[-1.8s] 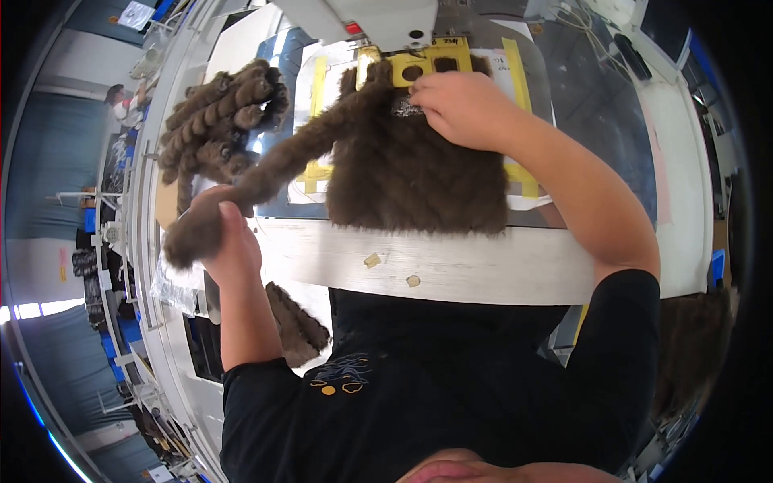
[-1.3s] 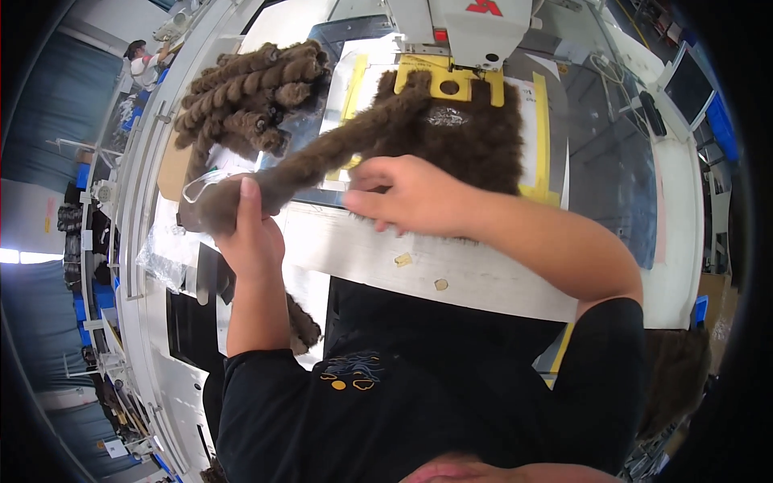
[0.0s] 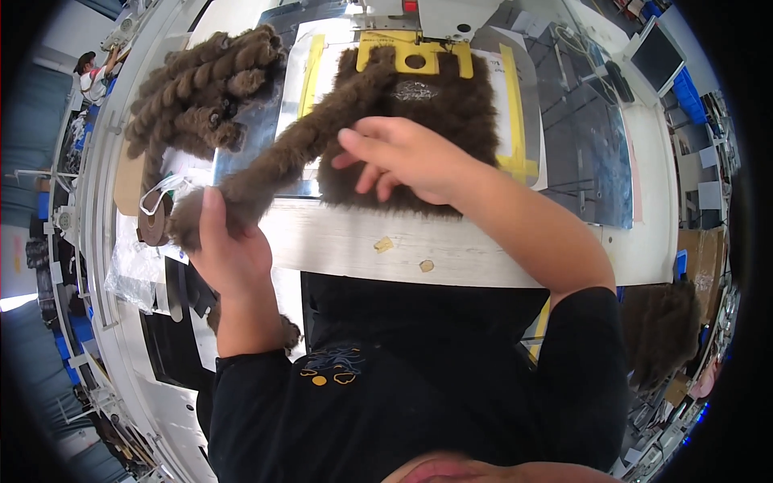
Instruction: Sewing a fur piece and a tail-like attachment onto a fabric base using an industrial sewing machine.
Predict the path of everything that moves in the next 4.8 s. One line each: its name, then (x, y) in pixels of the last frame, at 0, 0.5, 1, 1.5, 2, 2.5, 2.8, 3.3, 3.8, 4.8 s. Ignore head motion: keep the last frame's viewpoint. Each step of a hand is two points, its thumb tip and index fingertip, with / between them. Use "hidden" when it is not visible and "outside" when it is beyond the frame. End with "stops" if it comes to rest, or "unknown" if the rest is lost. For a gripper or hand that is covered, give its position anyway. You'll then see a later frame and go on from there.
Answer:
long brown fur strip: (290, 152) (284, 156) (378, 188) (389, 186) (392, 178) (398, 176) (403, 148) (420, 130) (420, 126) (421, 164)
left hand: (207, 194)/(194, 180) (200, 205)/(194, 190) (397, 289)/(389, 285) (397, 202)/(392, 169) (409, 250)/(413, 215) (421, 252)/(407, 196) (420, 261)/(457, 202) (424, 234)/(424, 217) (426, 214)/(428, 206) (439, 108)/(456, 95)
right hand: (343, 138)/(340, 143) (533, 92)/(537, 92) (386, 219)/(384, 254) (385, 248)/(401, 267) (399, 282)/(430, 293) (424, 308)/(458, 313) (435, 301)/(461, 304) (475, 278)/(493, 246) (451, 235)/(469, 205) (456, 88)/(461, 78)

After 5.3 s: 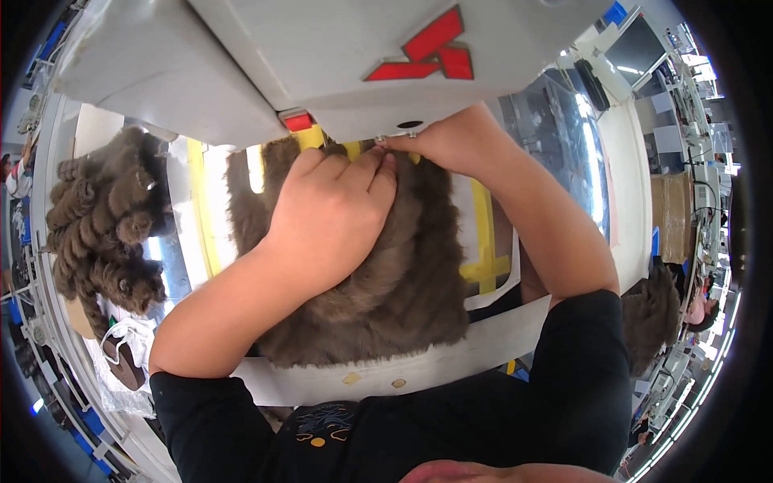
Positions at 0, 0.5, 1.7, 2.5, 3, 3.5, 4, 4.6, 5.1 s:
long brown fur strip: (362, 293) (355, 280) (367, 283) (371, 284) (373, 280) (372, 286) (377, 280) (382, 280) (411, 264)
left hand: (369, 189)/(380, 164) (361, 175)/(371, 157) (367, 171)/(371, 157) (367, 171)/(368, 157) (361, 177)/(367, 159) (368, 179)/(369, 163) (374, 178)/(376, 167) (377, 181)/(378, 165) (386, 217)/(401, 180)
right hand: (386, 142)/(386, 110) (384, 132)/(395, 101) (388, 115)/(396, 99) (423, 165)/(405, 149) (424, 172)/(404, 149) (422, 167)/(404, 150) (425, 162)/(413, 150) (444, 147)/(402, 135) (441, 139)/(406, 133)

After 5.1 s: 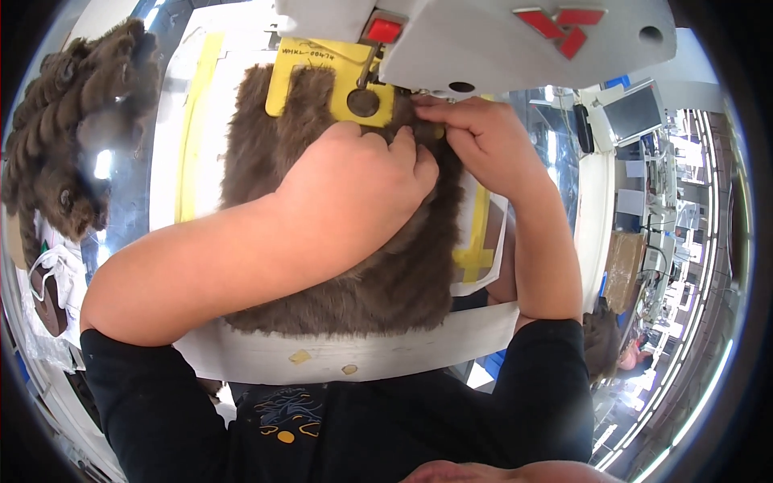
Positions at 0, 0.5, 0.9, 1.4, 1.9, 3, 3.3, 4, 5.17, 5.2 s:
long brown fur strip: (393, 242) (400, 237) (309, 97) (293, 94) (368, 217) (355, 252) (362, 258) (351, 257) (447, 250) (445, 250)
brown fur panel with silver logo: (393, 278) (393, 278) (393, 278) (393, 278) (393, 278) (393, 278) (393, 278) (393, 278) (422, 229) (420, 226)
left hand: (381, 185)/(406, 152) (384, 180)/(409, 141) (385, 162)/(410, 121) (362, 159)/(381, 118) (366, 144)/(378, 121) (356, 164)/(373, 142) (358, 179)/(375, 156) (350, 180)/(373, 154) (402, 280)/(410, 254) (402, 281)/(411, 255)
right hand: (452, 127)/(420, 111) (457, 119)/(429, 109) (456, 100)/(450, 95) (439, 97)/(437, 77) (440, 139)/(410, 116) (428, 150)/(400, 134) (427, 160)/(404, 150) (424, 161)/(402, 148) (501, 171)/(496, 166) (500, 175)/(496, 168)

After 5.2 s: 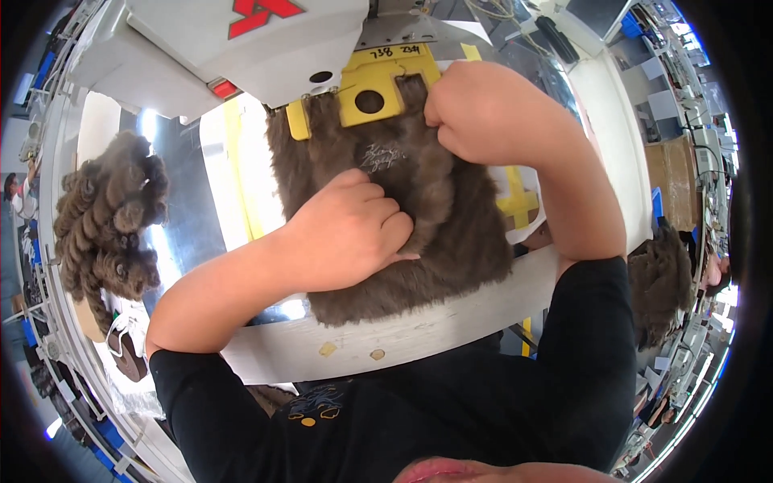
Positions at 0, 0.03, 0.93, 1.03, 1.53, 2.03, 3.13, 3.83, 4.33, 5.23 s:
long brown fur strip: (429, 217) (427, 218) (480, 304) (522, 295) (631, 240) (640, 205) hidden hidden hidden hidden
brown fur panel with silver logo: (405, 205) (402, 204) (462, 249) (523, 239) (639, 207) (619, 188) stops
brown fur panel with black straps: hidden hidden hidden hidden hidden hidden (248, 402) (259, 397) (264, 402) (268, 422)
left hand: (394, 259)/(388, 233) (394, 260)/(389, 234) (388, 347)/(406, 307) (394, 324)/(412, 277) (403, 253)/(409, 214) (400, 240)/(397, 212) (166, 387)/(175, 392) (234, 379)/(229, 384) (230, 392)/(229, 396) (238, 404)/(231, 390)
right hand: (457, 119)/(453, 116) (459, 124)/(456, 119) (534, 217)/(532, 191) (599, 227)/(602, 203) (699, 198)/(694, 185) (554, 138)/(552, 134) (521, 132)/(524, 120) (519, 147)/(517, 132) (526, 150)/(524, 137) (524, 149)/(523, 134)

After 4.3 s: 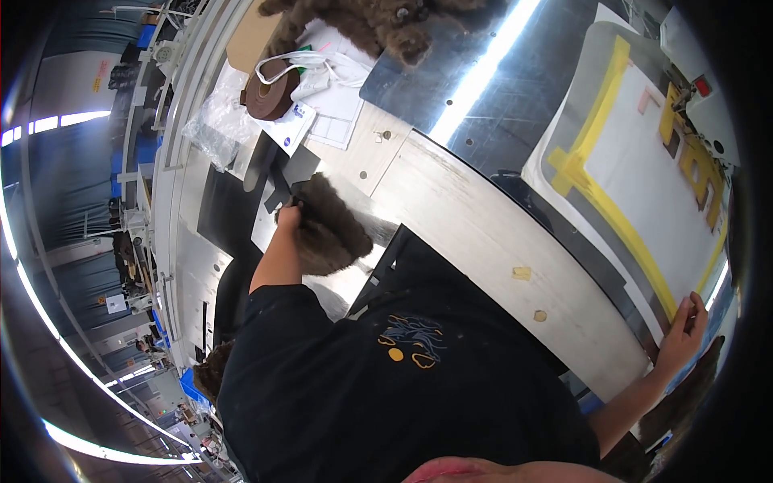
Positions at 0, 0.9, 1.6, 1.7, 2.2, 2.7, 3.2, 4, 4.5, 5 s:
brown fur panel with black straps: (320, 239) (312, 258) (323, 250) (324, 250) (327, 248) (330, 248) (319, 255) (333, 243) (263, 257) (169, 202)
left hand: (301, 205)/(296, 206) (302, 219)/(309, 205) (312, 205)/(302, 211) (310, 208)/(301, 212) (315, 218)/(304, 212) (315, 212)/(311, 204) (296, 223)/(296, 225) (333, 218)/(327, 213) (257, 232)/(258, 235) (213, 112)/(226, 87)
right hand: (689, 303)/(694, 295) (688, 302)/(694, 294) (688, 302)/(695, 294) (688, 303)/(694, 295) (692, 300)/(698, 295) (695, 291)/(702, 283) (689, 290)/(697, 288) (694, 283)/(702, 275) (694, 288)/(702, 280) (618, 323)/(676, 283)

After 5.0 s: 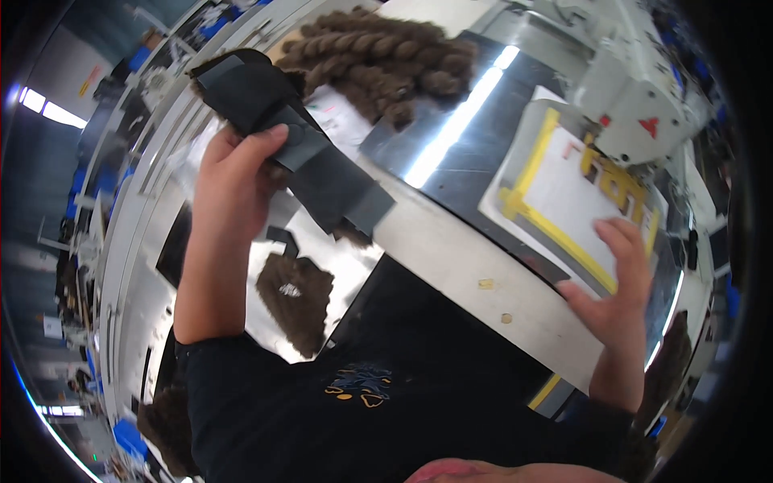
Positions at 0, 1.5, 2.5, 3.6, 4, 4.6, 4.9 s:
brown fur panel with black straps: (284, 139) (544, 291) (547, 285) (572, 257) (559, 270) stops
left hand: (277, 119)/(282, 109) (567, 212)/(573, 191) (555, 132)/(554, 114) (551, 177)/(538, 155) (543, 198)/(553, 181) (547, 199)/(560, 186) (549, 199)/(559, 186)
right hand: (569, 282)/(598, 226) (604, 251)/(606, 232) (645, 219)/(640, 218) (642, 238)/(640, 231) (622, 258)/(633, 249) (642, 228)/(655, 228) (665, 207)/(658, 194)

